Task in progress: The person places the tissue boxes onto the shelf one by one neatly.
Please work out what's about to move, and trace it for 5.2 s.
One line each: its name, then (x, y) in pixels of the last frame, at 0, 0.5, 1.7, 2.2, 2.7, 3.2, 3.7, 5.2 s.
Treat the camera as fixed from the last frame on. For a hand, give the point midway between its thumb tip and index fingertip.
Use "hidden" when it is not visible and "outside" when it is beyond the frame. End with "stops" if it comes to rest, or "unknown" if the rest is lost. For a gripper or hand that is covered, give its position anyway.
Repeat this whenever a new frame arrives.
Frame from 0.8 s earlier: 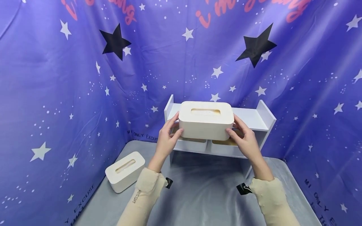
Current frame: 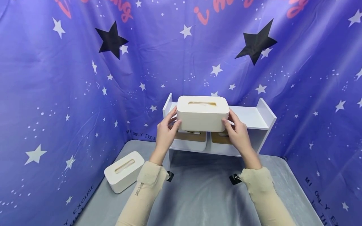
white tissue box: (203, 113) (200, 110) (194, 106) (191, 105) stops
left hand: (181, 113) (178, 111) (182, 118) (183, 121) (181, 125) (181, 129) (180, 132) (177, 146)
right hand: (228, 113) (225, 111) (216, 110) (215, 109) (215, 113) (213, 118) (209, 122) (189, 147)

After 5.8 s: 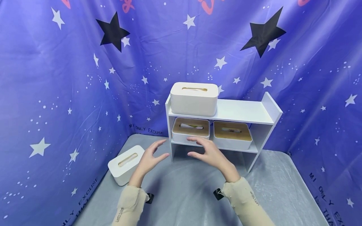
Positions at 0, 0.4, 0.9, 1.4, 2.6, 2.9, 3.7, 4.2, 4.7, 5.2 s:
white tissue box: (128, 165) (128, 165) (128, 165) (128, 165) (130, 165) (132, 165) (154, 171) (168, 175) (182, 178) (193, 178)
left hand: (169, 148) (160, 152) (145, 155) (119, 159) (113, 168) (116, 167) (137, 167) (153, 169) (168, 169) (179, 170)
right hand: (190, 147) (190, 150) (190, 151) (191, 154) (192, 164) (195, 167) (197, 177) (197, 182) (202, 182) (213, 183)

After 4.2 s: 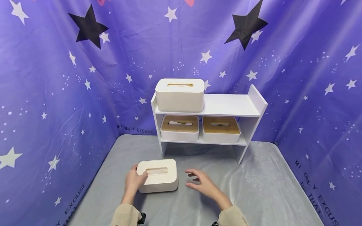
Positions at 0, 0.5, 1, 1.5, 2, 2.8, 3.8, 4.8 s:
white tissue box: (157, 175) (172, 177) (183, 176) (190, 177) (195, 177) (200, 173) (206, 170) (209, 168)
left hand: (143, 169) (158, 169) (170, 169) (176, 169) (181, 168) (186, 166) (188, 168) (190, 166)
right hand: (188, 179) (193, 179) (204, 179) (210, 180) (216, 178) (224, 175) (231, 171) (236, 171)

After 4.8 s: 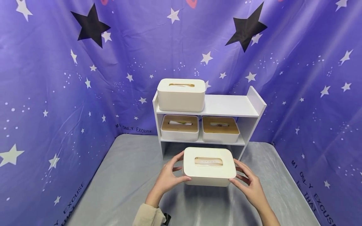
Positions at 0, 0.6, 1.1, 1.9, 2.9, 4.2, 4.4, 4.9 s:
white tissue box: (209, 166) (211, 166) (214, 163) (216, 158) (220, 154) (228, 136) (229, 131) (234, 126)
left hand: (191, 165) (192, 164) (193, 162) (195, 157) (199, 153) (206, 134) (207, 130) (212, 123)
right hand: (236, 170) (239, 170) (241, 169) (245, 163) (250, 160) (258, 142) (260, 138) (266, 131)

